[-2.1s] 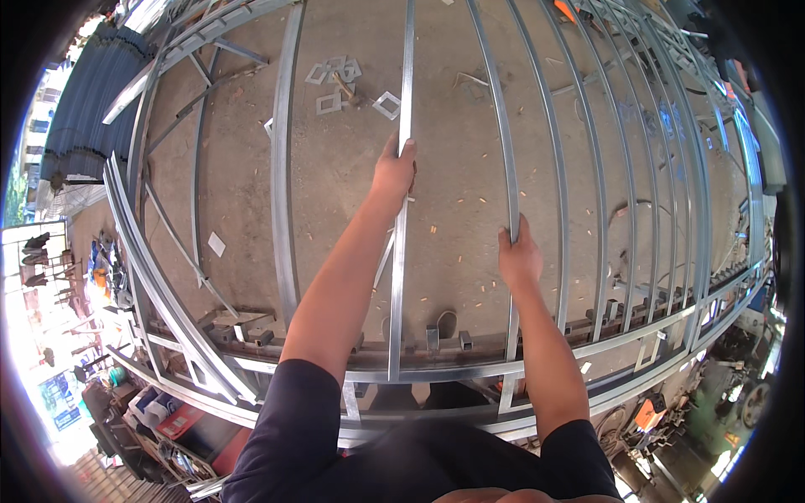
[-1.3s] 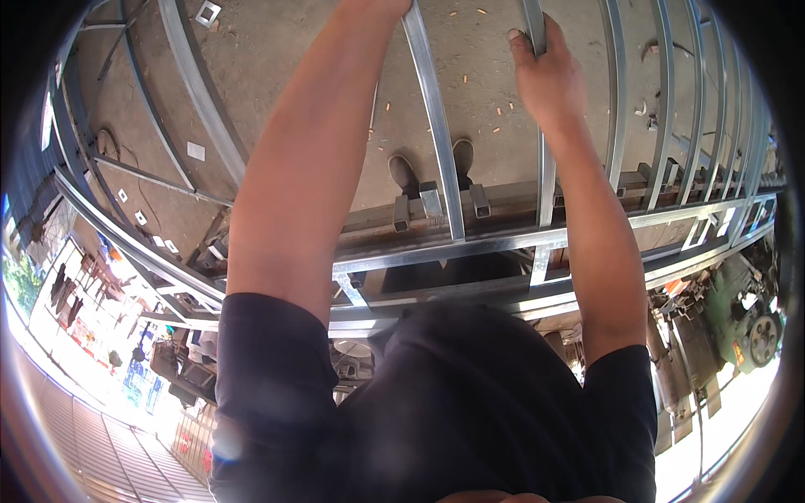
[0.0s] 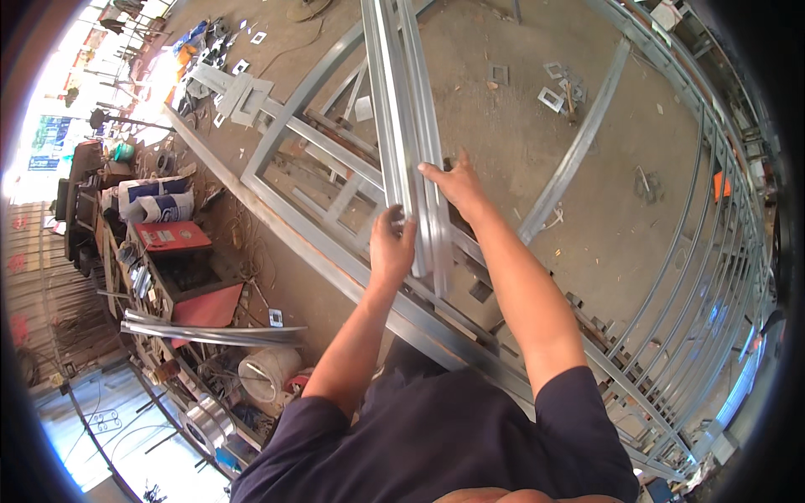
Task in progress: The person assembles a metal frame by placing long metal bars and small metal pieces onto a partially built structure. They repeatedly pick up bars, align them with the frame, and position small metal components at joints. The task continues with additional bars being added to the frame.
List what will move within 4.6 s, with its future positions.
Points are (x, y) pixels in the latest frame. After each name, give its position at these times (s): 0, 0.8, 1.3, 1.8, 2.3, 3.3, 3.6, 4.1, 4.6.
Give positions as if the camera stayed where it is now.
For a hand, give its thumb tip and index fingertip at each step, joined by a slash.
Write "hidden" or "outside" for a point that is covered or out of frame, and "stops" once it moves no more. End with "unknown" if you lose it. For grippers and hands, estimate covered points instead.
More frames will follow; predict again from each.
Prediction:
bundle of galvanized bars: (402, 132) (394, 100) (387, 88) (395, 87) (382, 100) (378, 93) stops
thin galvanized square bar: hidden hidden (653, 192) (654, 212) (656, 217) (661, 191) stops
thin galvanized square bar: hidden hidden hidden hidden hidden (639, 179) (635, 176) (610, 210) (610, 230)
thin galvanized square bar: hidden hidden hidden hidden hidden (609, 136) (607, 137) (580, 170) (565, 188)
left hand: (411, 220)/(398, 208) (435, 212)/(436, 202) (408, 222)/(407, 225) (415, 219)/(415, 225) (395, 220)/(395, 218) (541, 218)/(532, 224) (538, 221)/(526, 226) (539, 226)/(521, 208) (543, 221)/(530, 196)
right hand: (427, 168)/(459, 150) (427, 147)/(431, 149) (627, 208)/(634, 215) (628, 233)/(642, 234) (635, 238)/(650, 236) (617, 183)/(611, 194) (603, 196)/(606, 204) (600, 202)/(609, 202) (611, 207)/(628, 205)

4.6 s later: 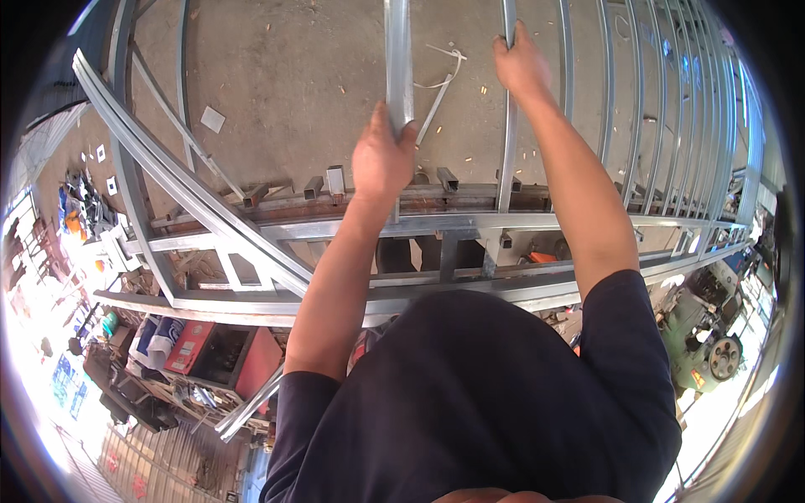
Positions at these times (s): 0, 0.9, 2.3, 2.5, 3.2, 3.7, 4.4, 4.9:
bundle of galvanized bars: (170, 179) (170, 179) (148, 185) (145, 185) (142, 205) (151, 204) hidden hidden
thin galvanized square bar: (511, 73) (508, 5) stops
thin galvanized square bar: (398, 82) outside stops
thin galvanized square bar: hidden hidden (177, 70) (289, 8) (382, 15) outside stops
thin galvanized square bar: hidden hidden hidden hidden hidden hidden (220, 26) (271, 15)
left hand: (411, 125)/(378, 104) (281, 203)/(261, 192) (228, 242)/(219, 233) (224, 245)/(215, 236) (208, 267)/(199, 258) (220, 239)/(216, 234) (183, 243)/(182, 244) (177, 243)/(178, 239)
right hand: (497, 38)/(521, 21) (467, 43)/(483, 26) (266, 205)/(296, 181) (311, 127)/(341, 102) (373, 87)/(402, 79) (232, 278)/(246, 260) (273, 183)/(293, 166) (273, 128)/(282, 120)

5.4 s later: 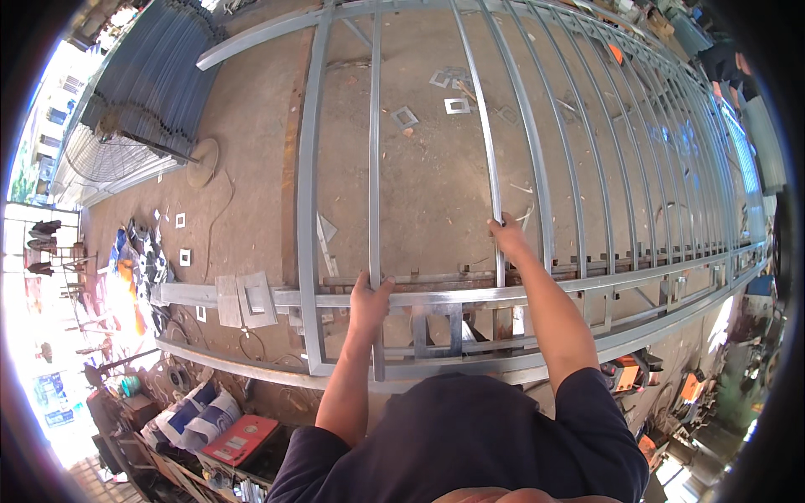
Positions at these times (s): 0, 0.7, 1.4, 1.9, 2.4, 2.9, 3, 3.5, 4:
thin galvanized square bar: (488, 138) (494, 147) (493, 156) (494, 154) (504, 209) (488, 135) (488, 135) (485, 128) (487, 150)
thin galvanized square bar: (375, 182) (388, 158) (411, 144) (425, 144) (449, 195) (442, 130) (442, 130) (444, 122) (441, 147)
left hand: (389, 279)/(383, 281) (398, 237)/(387, 240) (418, 197)/(419, 204) (431, 200)/(425, 206) (449, 195)/(448, 207) (395, 145)/(385, 153) (385, 133)/(378, 141) (449, 134)/(424, 130) (443, 261)/(430, 240)
right hand: (489, 221)/(498, 217) (495, 227)/(509, 213) (493, 230)/(505, 215) (493, 228)/(505, 213) (493, 225)/(505, 214) (461, 171)/(465, 146) (443, 157)/(442, 135) (480, 150)/(479, 135) (523, 318)/(526, 308)

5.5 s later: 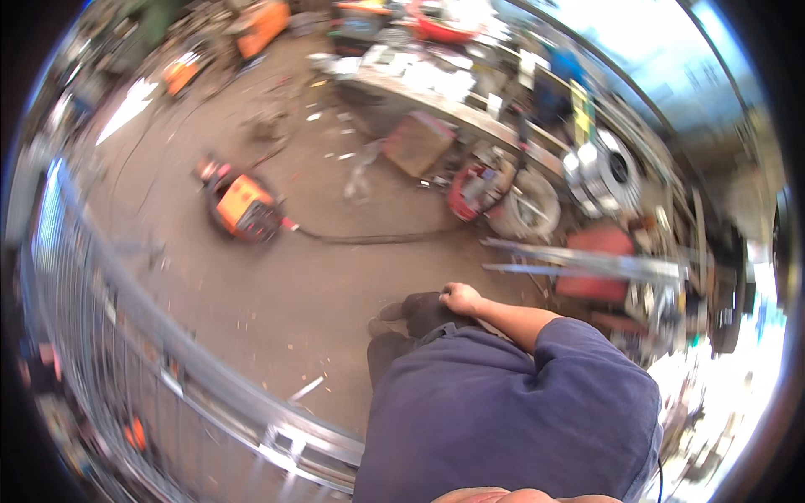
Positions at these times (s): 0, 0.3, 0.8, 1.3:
left hand: (364, 409)/(364, 408) (360, 354)/(356, 350) (432, 335)/(418, 338) (502, 308)/(483, 311)
right hand: (441, 296)/(445, 291) (530, 303)/(531, 303) (657, 276)/(668, 288) (671, 274)/(671, 282)

